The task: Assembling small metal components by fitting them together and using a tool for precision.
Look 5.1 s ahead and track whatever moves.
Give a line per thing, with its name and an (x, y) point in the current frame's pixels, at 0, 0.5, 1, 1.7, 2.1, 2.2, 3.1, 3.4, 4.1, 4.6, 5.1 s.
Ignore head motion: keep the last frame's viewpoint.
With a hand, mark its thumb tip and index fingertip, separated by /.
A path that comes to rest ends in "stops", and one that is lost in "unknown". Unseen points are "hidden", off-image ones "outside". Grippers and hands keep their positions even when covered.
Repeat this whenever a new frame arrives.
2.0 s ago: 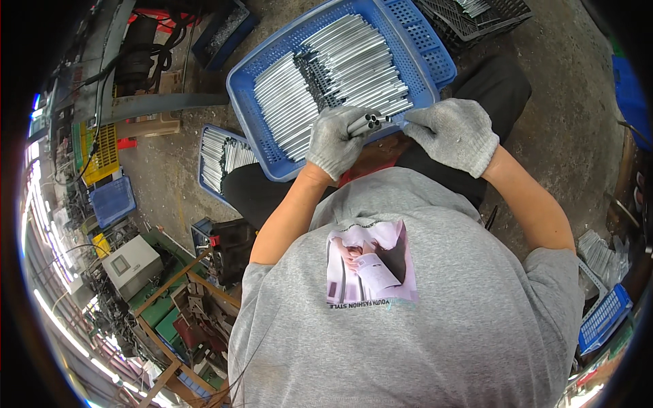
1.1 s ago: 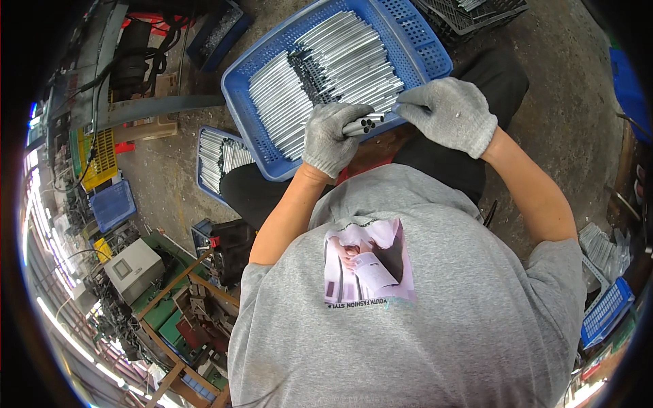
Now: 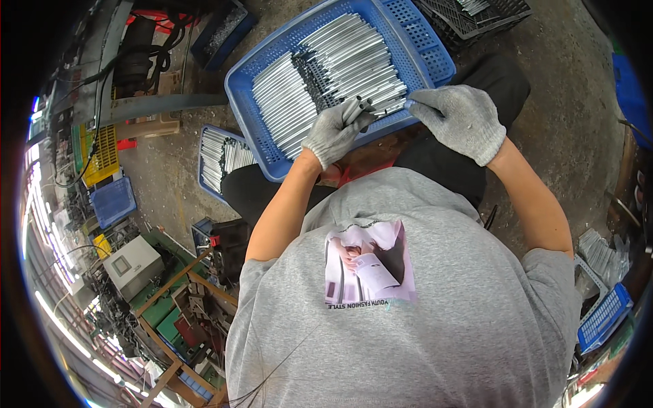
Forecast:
bunch of silver metal tubes: (356, 111) (359, 118) (362, 126) (360, 125) (372, 97) (371, 96) (361, 122) (366, 129) (362, 129) (369, 108) (360, 104)
small blue-handled deburring tool: (410, 104) (405, 112) (398, 118) (399, 115) (418, 89) (419, 91) (402, 114) (401, 111) (397, 113) (415, 93) (414, 102)
left hand: (363, 121)/(369, 114) (364, 131)/(371, 120) (366, 131)/(371, 115) (363, 131)/(370, 113) (369, 105)/(369, 101) (367, 101)/(366, 98) (363, 138)/(376, 125) (363, 134)/(374, 116) (362, 131)/(371, 114) (375, 113)/(379, 100) (364, 114)/(363, 102)
right hand: (419, 108)/(422, 105) (414, 119)/(417, 114) (413, 117)/(416, 118) (410, 121)/(408, 115) (422, 96)/(424, 89) (424, 96)/(425, 89) (415, 118)/(415, 109) (413, 115)/(413, 109) (411, 123)/(411, 121) (417, 101)/(419, 97) (423, 107)/(423, 100)

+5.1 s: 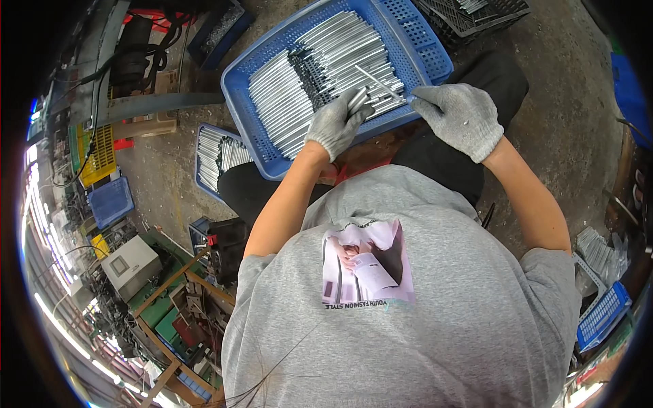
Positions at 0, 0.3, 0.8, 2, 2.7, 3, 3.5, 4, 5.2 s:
bunch of silver metal tubes: (356, 102) (354, 114) (361, 125) (364, 118) (357, 109) (360, 116) (365, 124) (364, 127) (368, 114)
small blue-handled deburring tool: (411, 99) (402, 108) (394, 119) (399, 103) (407, 101) (400, 109) (401, 112) (394, 123) (408, 106)
left hand: (360, 112)/(360, 100) (364, 125)/(367, 118) (366, 128)/(369, 114) (366, 125)/(374, 109) (365, 118)/(364, 115) (369, 128)/(369, 126) (357, 132)/(369, 114) (363, 129)/(366, 117) (370, 122)/(372, 116)
right hand: (420, 104)/(420, 97) (410, 111)/(415, 110) (409, 128)/(408, 121) (410, 111)/(412, 108) (416, 107)/(418, 100) (411, 115)/(410, 104) (413, 113)/(413, 105) (408, 126)/(408, 119) (419, 111)/(418, 102)

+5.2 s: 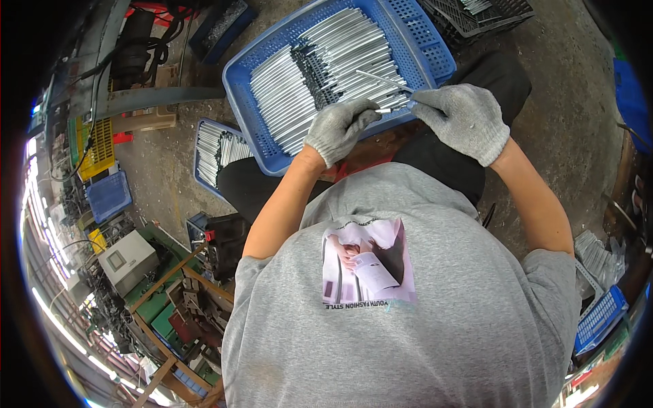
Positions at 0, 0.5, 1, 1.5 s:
small blue-handled deburring tool: (412, 104) (404, 113) (402, 107) (421, 86)
right hand: (423, 109)/(422, 100) (415, 116)/(422, 115) (412, 115)/(410, 109) (431, 93)/(429, 85)

